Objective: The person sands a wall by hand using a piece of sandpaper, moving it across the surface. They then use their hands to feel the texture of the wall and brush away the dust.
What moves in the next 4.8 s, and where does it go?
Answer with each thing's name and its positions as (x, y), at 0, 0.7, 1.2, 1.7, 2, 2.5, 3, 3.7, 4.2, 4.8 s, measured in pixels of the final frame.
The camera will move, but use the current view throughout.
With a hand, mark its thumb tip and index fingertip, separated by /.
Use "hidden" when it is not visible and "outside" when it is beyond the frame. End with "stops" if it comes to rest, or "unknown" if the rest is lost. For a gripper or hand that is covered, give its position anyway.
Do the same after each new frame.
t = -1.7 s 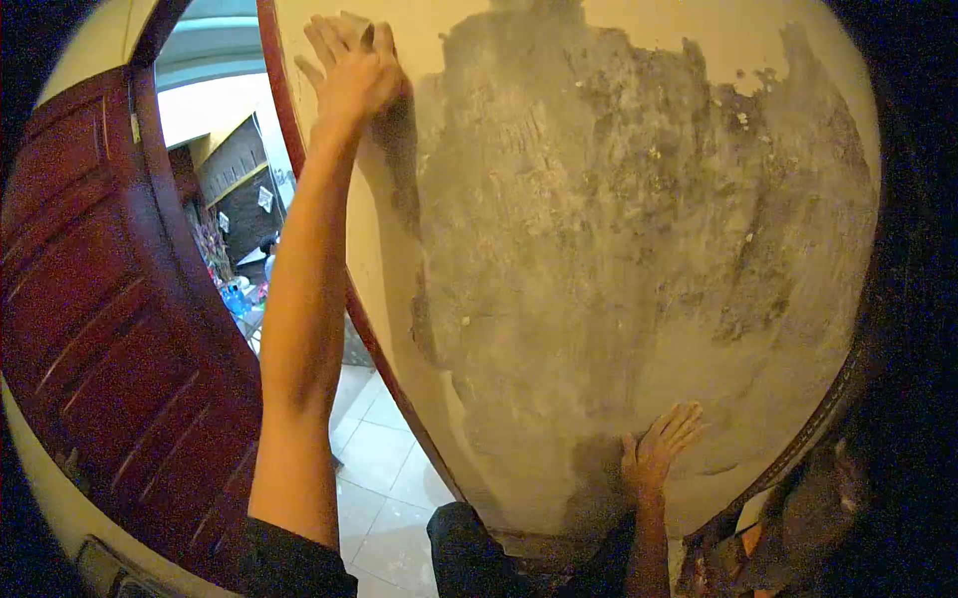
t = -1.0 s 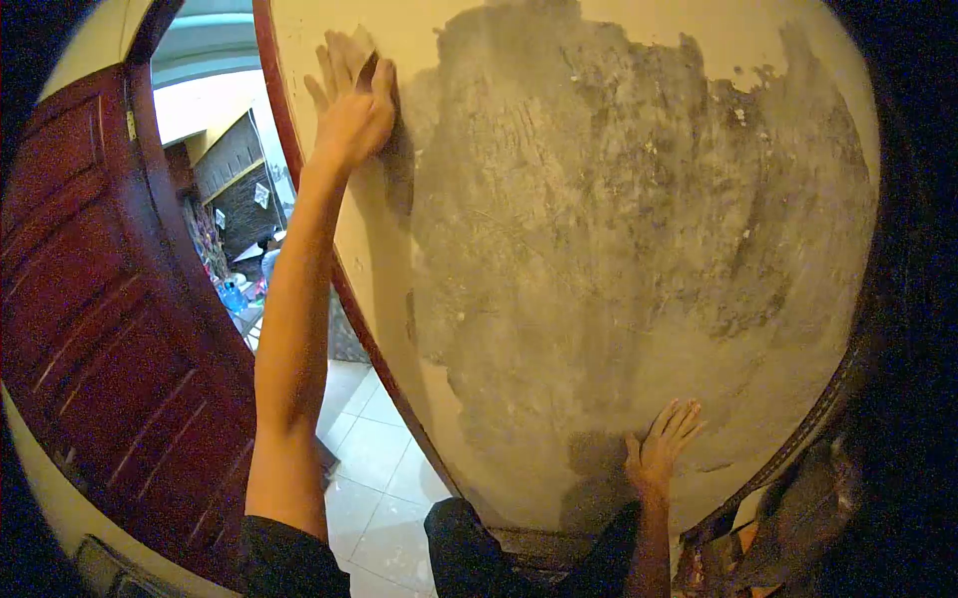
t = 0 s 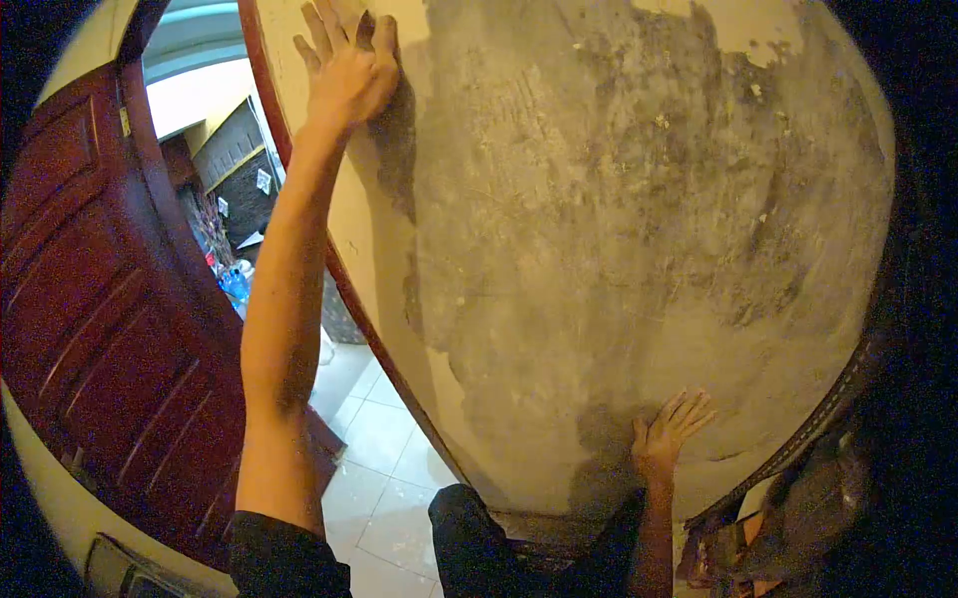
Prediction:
folded brown sandpaper: (355, 21) (430, 28) (417, 26) (425, 29) (504, 125) (625, 350) (601, 456) outside outside outside
left hand: (383, 40)/(369, 3) (464, 39)/outside (459, 47)/(426, 2) (459, 45)/outside outside (602, 384)/(604, 344) (584, 467)/(592, 445) unknown
right hand: (641, 418)/(681, 391) (641, 418)/(682, 391) (640, 422)/(682, 395) (640, 425)/(682, 397) (633, 425)/(678, 394) (643, 461)/(675, 422) (597, 470)/(592, 440) (578, 18)/outside outside outside

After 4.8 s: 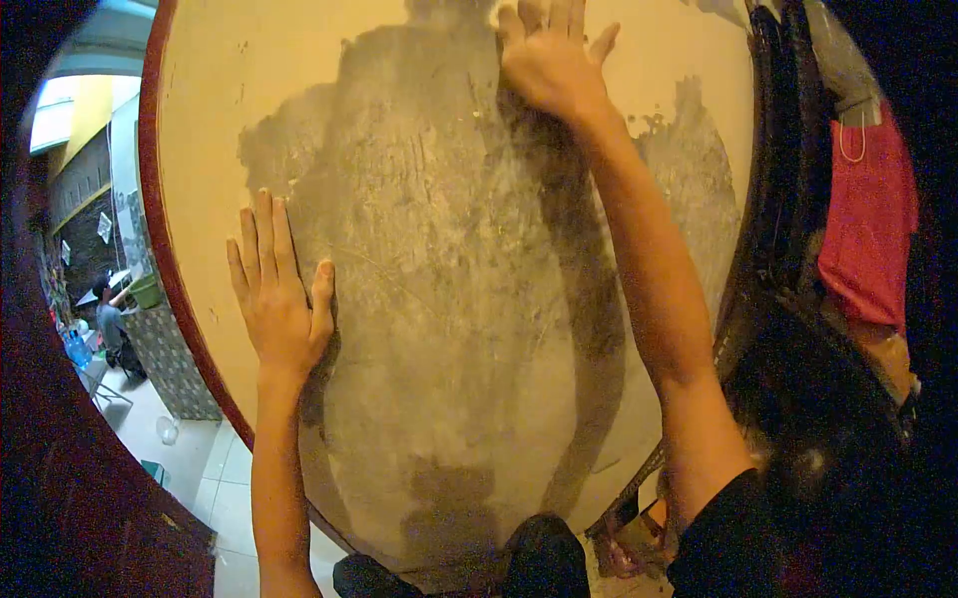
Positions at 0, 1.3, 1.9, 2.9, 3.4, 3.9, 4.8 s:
folded brown sandpaper: (533, 18) (515, 16) (539, 33) (647, 84) hidden hidden hidden
right hand: (504, 17)/outside outside (514, 29)/outside (624, 82)/(654, 53) (615, 61)/(652, 33) (616, 41)/(650, 17) unknown

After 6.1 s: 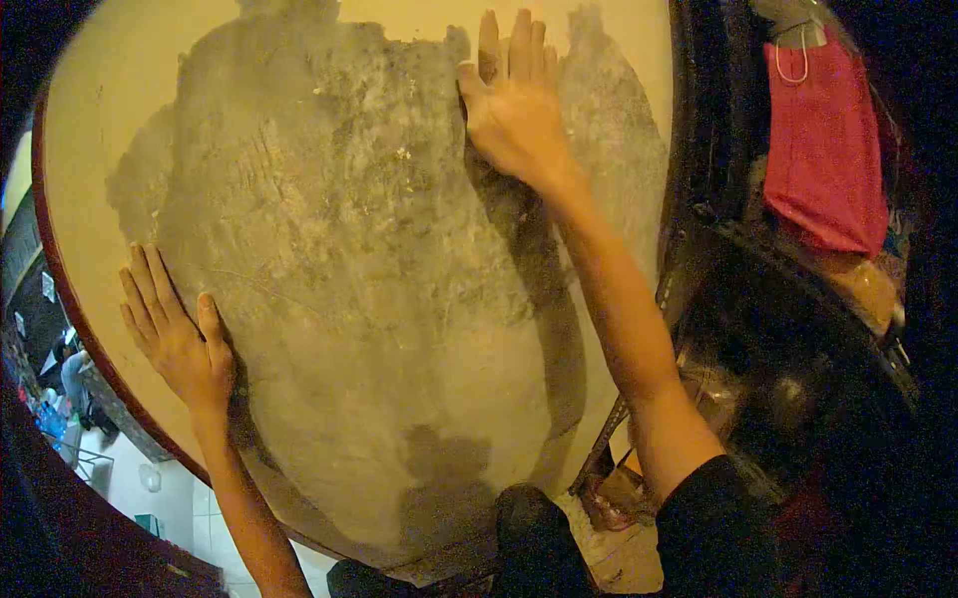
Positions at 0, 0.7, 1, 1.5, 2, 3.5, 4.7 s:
folded brown sandpaper: (500, 57) (542, 57) (577, 31) (615, 5) (621, 92) (614, 35) (610, 58)
right hand: (466, 65)/(495, 8) (515, 57)/(540, 25) outside outside (610, 86)/(618, 70) (605, 39)/(614, 35) (597, 70)/(604, 59)

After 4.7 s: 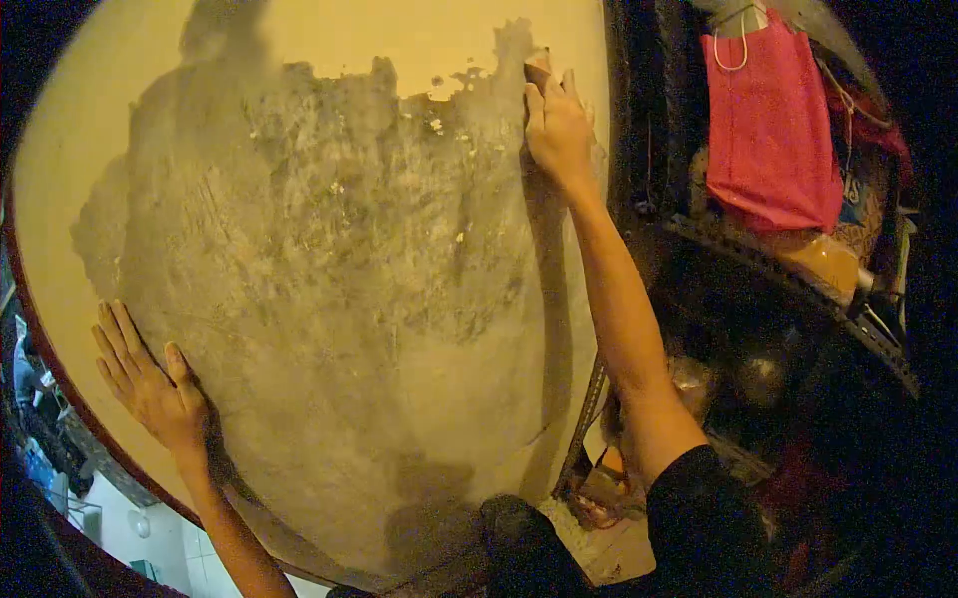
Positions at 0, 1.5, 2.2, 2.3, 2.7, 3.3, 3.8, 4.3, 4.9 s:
folded brown sandpaper: (539, 70) (528, 72) (551, 211) (563, 229) (523, 159) (525, 115) (525, 63) (498, 113) (510, 466)
right hand: (526, 84)/(534, 71) (515, 85)/(530, 53) (547, 229)/(551, 193) (549, 247)/(558, 212) (518, 179)/(518, 145) (520, 125)/(529, 90) (523, 82)/(532, 50) (492, 128)/(501, 92) (528, 475)/(518, 470)

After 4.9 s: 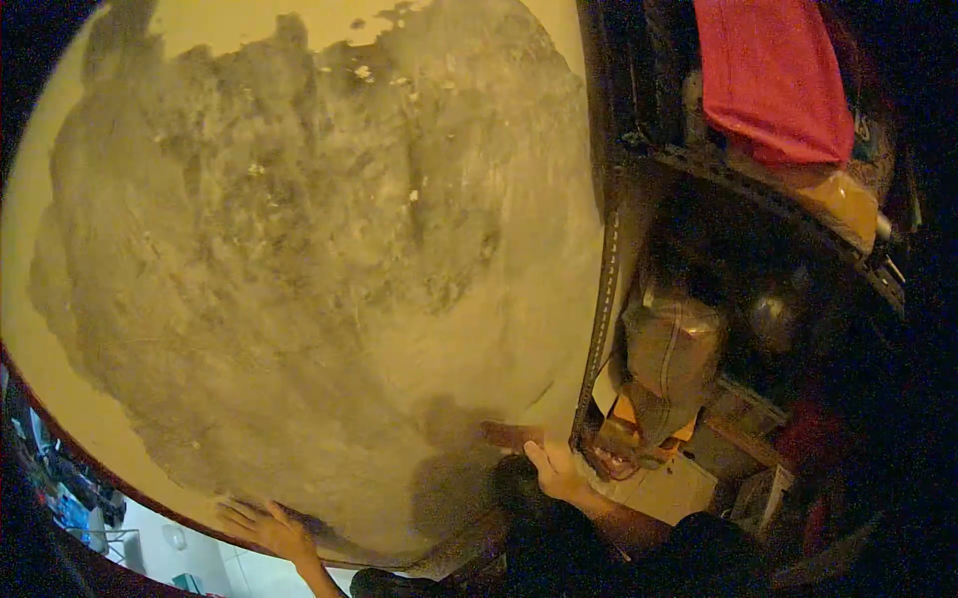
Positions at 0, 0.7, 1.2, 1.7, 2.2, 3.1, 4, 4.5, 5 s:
folded brown sandpaper: (510, 437) (524, 435) (485, 468) (426, 505) (432, 526) (154, 467) hidden (40, 345) (41, 356)
left hand: (267, 498)/(223, 496) (236, 489)/(189, 487) (285, 514)/(243, 508) (399, 522)/(393, 499) (414, 537)/(436, 512) (174, 458)/(130, 448) unknown
right hand: (530, 446)/(520, 440) (546, 435)/(544, 441) (502, 464)/(496, 461) (440, 509)/(455, 513) (452, 512)/(455, 510) (472, 468)/(461, 437) (463, 447)/(469, 404) (466, 443)/(476, 410) (480, 444)/(488, 410)

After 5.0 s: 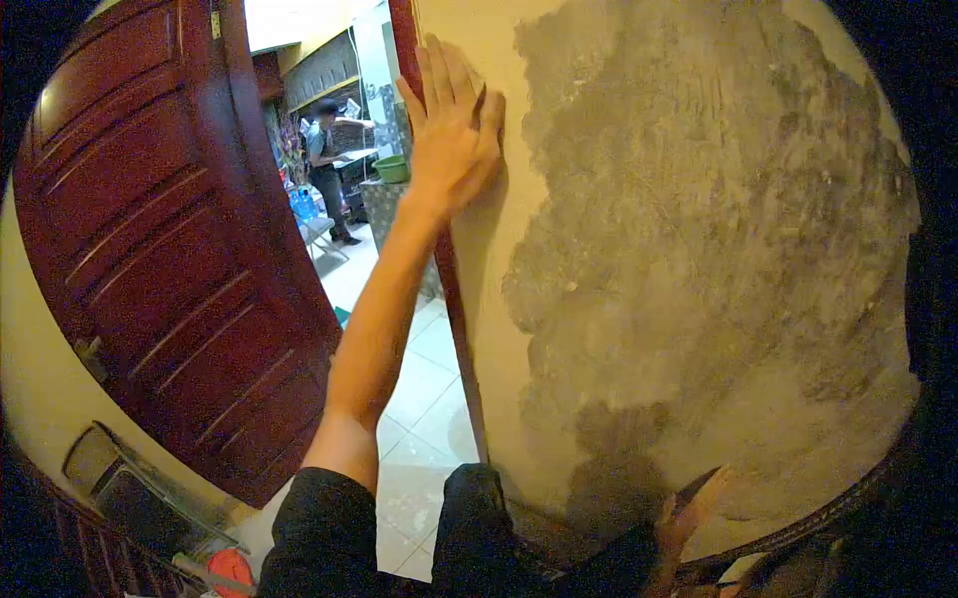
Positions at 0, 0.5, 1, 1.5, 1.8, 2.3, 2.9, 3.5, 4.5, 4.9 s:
folded brown sandpaper: (465, 82) (466, 103) outside outside (450, 24) (448, 69) (444, 34) outside (438, 21) (484, 235)
left hand: (496, 95)/(456, 46) (495, 128)/(462, 71) outside outside (494, 46)/(479, 11) (486, 94)/(443, 47) unknown
right hand: (670, 502)/(702, 488) (678, 491)/(722, 469) (671, 493)/(713, 475) (675, 490)/(719, 469) (673, 492)/(719, 468) (665, 502)/(715, 475) (668, 501)/(715, 477) (669, 503)/(717, 474) (694, 507)/(737, 490) (691, 500)/(734, 486)

